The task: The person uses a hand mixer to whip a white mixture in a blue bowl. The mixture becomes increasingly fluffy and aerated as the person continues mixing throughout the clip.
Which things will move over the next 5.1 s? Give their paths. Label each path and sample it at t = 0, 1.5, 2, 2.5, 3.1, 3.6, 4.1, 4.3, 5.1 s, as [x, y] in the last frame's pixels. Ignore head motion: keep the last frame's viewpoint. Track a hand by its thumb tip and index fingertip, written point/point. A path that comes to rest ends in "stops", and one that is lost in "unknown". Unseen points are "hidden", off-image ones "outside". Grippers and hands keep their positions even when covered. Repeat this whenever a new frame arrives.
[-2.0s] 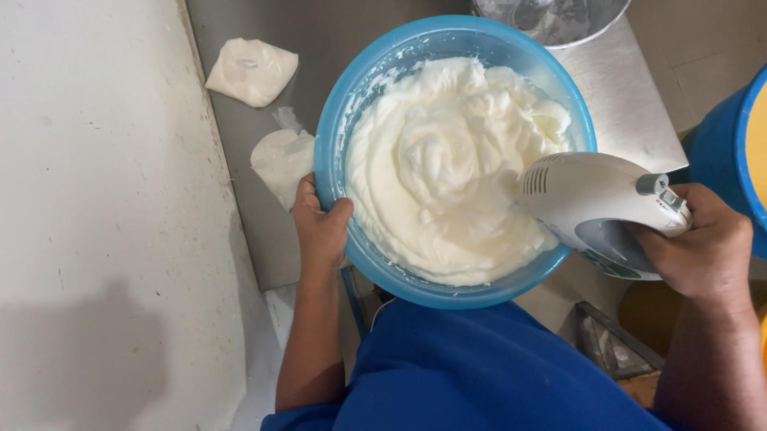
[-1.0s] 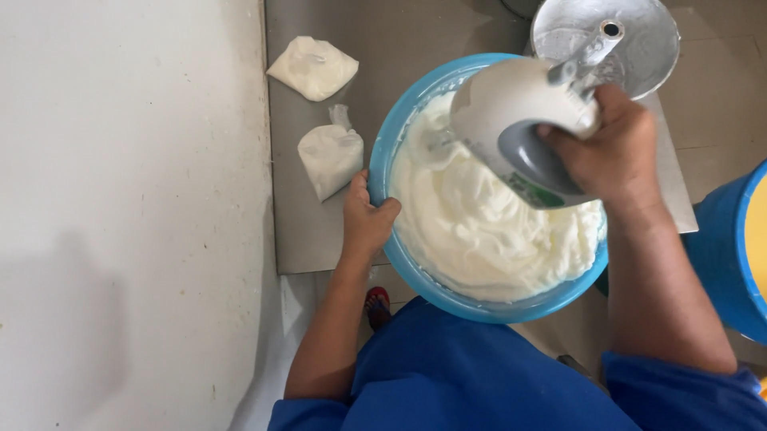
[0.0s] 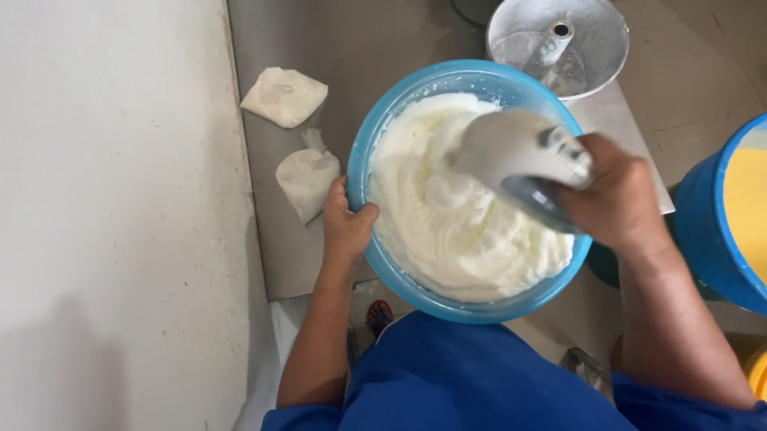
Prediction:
white and gray hand mixer: [525, 165] [502, 205] [484, 134] [566, 178] [601, 126] [498, 164] [555, 192] [585, 169] [514, 201]
right hand: [542, 182]/[561, 155] [544, 213]/[535, 173] [497, 142]/[516, 113] [603, 175]/[609, 147] [628, 121]/[659, 110] [530, 166]/[534, 133] [599, 193]/[604, 154] [620, 175]/[632, 136] [560, 208]/[550, 165]

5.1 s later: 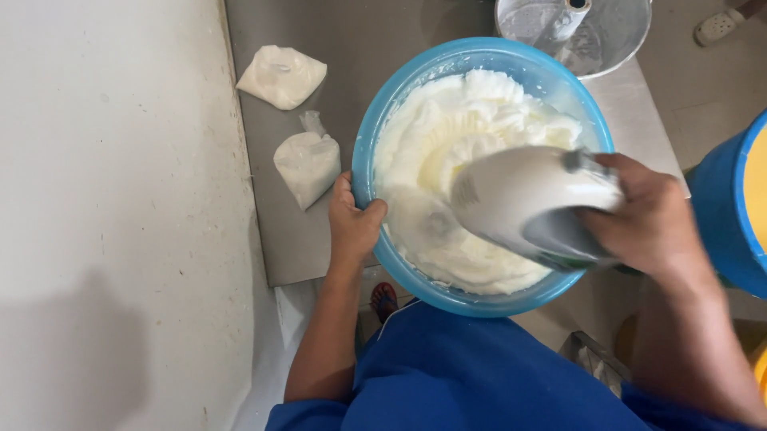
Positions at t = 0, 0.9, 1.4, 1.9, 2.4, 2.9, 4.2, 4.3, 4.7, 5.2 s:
white and gray hand mixer: [537, 204] [643, 278] [618, 249] [658, 130] [519, 124] [511, 169] [586, 173] [558, 149] [586, 228] [540, 224]
blue mixing bowl: [484, 177] [482, 176] [483, 176] [484, 181] [485, 182] [482, 183] [484, 186] [482, 182] [452, 162] [440, 151]
left hand: [381, 204]/[374, 183] [376, 201]/[370, 181] [378, 202]/[371, 179] [379, 205]/[370, 179] [380, 209]/[370, 182] [379, 205]/[371, 179] [377, 150]/[374, 132] [369, 169]/[367, 154] [348, 204]/[337, 193] [358, 203]/[339, 183]
right hand: [587, 213]/[578, 165] [673, 290]/[688, 248] [656, 260]/[676, 241] [690, 127]/[735, 95] [548, 130]/[562, 83] [517, 197]/[535, 148] [627, 171]/[635, 143] [569, 158]/[598, 118] [626, 236]/[639, 195] [578, 239]/[582, 196]

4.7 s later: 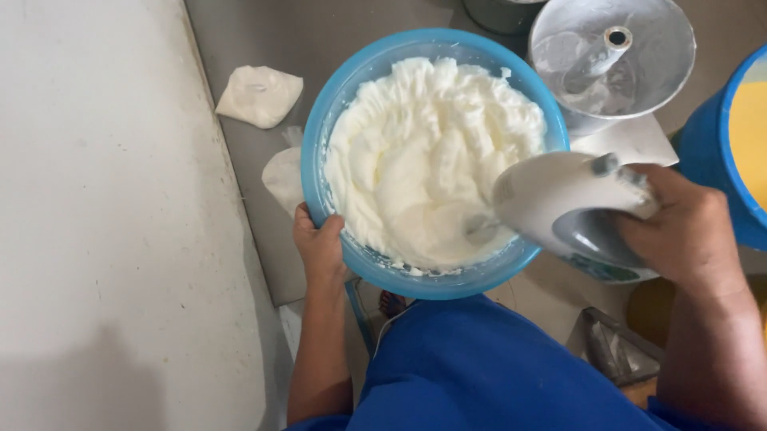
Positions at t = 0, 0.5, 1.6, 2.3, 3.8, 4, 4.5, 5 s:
white and gray hand mixer: [575, 213] [530, 215] [531, 181] [455, 139] [504, 194] [568, 184] [568, 148] [568, 170]
blue mixing bowl: [435, 164] [422, 155] [442, 155] [453, 173] [450, 163] stops
left hand: [339, 220]/[326, 210] [348, 217]/[326, 200] [355, 211]/[338, 195] [366, 220]/[350, 198] [360, 212]/[345, 211] [359, 215]/[350, 198] [358, 218]/[345, 212] [357, 215]/[347, 203]
right hand: [615, 215]/[621, 174] [569, 225]/[567, 181] [576, 178]/[568, 130] [474, 159]/[473, 104] [540, 191]/[539, 145] [608, 178]/[613, 137] [601, 145]/[617, 103] [607, 165]/[614, 122]

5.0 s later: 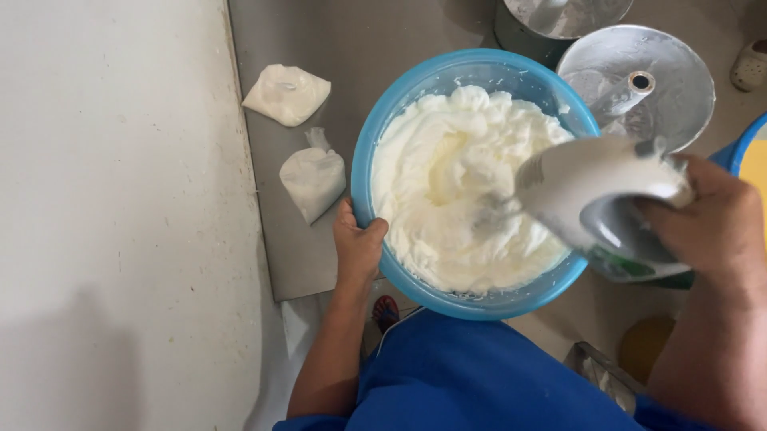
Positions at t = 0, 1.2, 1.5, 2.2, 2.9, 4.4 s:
white and gray hand mixer: [603, 204] [576, 109] [518, 186] [601, 192] [506, 149] [631, 226]
blue mixing bowl: [478, 183] [491, 185] [486, 187] [472, 184] [467, 195] [455, 200]
left hand: [383, 222]/[373, 209] [393, 224]/[382, 213] [389, 222]/[380, 213] [364, 166]/[349, 159] [356, 155]/[345, 156] [360, 240]/[340, 215]
right hand: [646, 203]/[657, 161] [606, 109]/[630, 63] [557, 195]/[549, 150] [645, 187]/[651, 145] [526, 158]/[532, 103] [655, 231]/[678, 214]

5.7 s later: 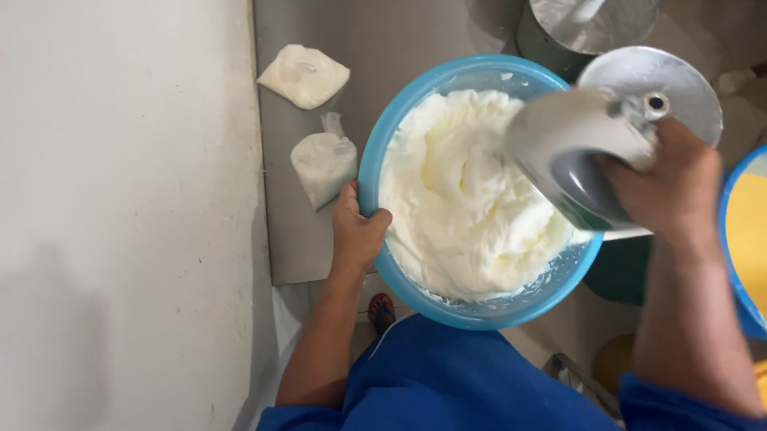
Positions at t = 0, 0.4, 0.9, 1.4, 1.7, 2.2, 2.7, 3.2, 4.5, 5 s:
white and gray hand mixer: [579, 153] [580, 206] [572, 152] [551, 136] [514, 195] [616, 166] [532, 198] [564, 210] [505, 100] [470, 189]
blue mixing bowl: [482, 192] [479, 194] [478, 190] [476, 186] [475, 187] [478, 185] [474, 181] [469, 181] [457, 167] [462, 182]
left hand: [385, 210]/[380, 186] [381, 210]/[379, 191] [381, 207]/[372, 178] [380, 210]/[373, 188] [381, 209]/[374, 187] [385, 215]/[374, 206] [379, 216]/[366, 210] [373, 215]/[366, 193] [357, 214]/[338, 195] [343, 163]/[338, 151]
right hand: [604, 158]/[634, 134] [622, 205]/[643, 197] [610, 155]/[617, 123] [581, 139]/[596, 105] [558, 202]/[560, 168] [646, 170]/[671, 144] [571, 205]/[576, 165] [612, 216]/[610, 178] [527, 95]/[541, 58] [503, 186]/[499, 146]

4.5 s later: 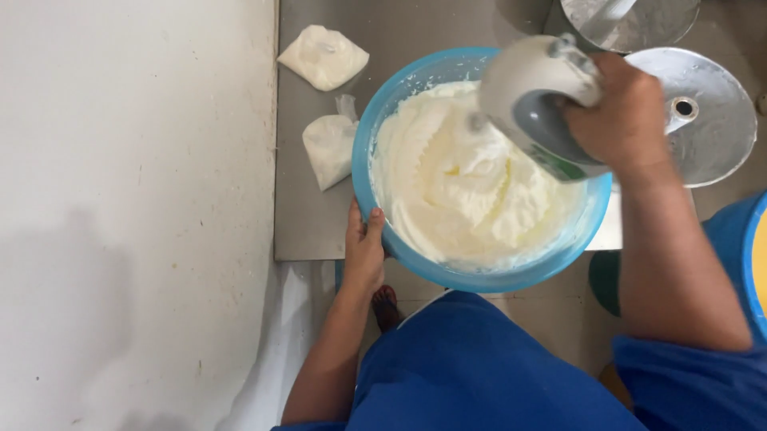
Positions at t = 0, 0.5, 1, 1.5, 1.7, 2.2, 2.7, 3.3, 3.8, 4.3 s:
white and gray hand mixer: [539, 105] [494, 193] [579, 143] [587, 137] [488, 115] [515, 214] [515, 181] [485, 169] [478, 131] [495, 131]
blue mixing bowl: [482, 170] [485, 186] [486, 183] [468, 189] [461, 190] [465, 180] [466, 184] [476, 186] [487, 180] [490, 191]
left hand: [376, 208]/[359, 188] [366, 156]/[363, 144] [372, 199]/[354, 190] [334, 180]/[321, 174] [344, 213]/[333, 204] [338, 148]/[343, 142] [353, 189]/[351, 180] [370, 179]/[356, 171] [373, 158]/[366, 149] [391, 123]/[376, 120]
right hand: [563, 101]/[581, 63] [529, 193]/[529, 151] [606, 141]/[623, 108] [611, 136]/[619, 101] [509, 113]/[520, 71] [564, 214]/[548, 169] [543, 182]/[546, 143] [500, 166]/[502, 127] [495, 136]/[499, 97] [493, 134]/[522, 93]

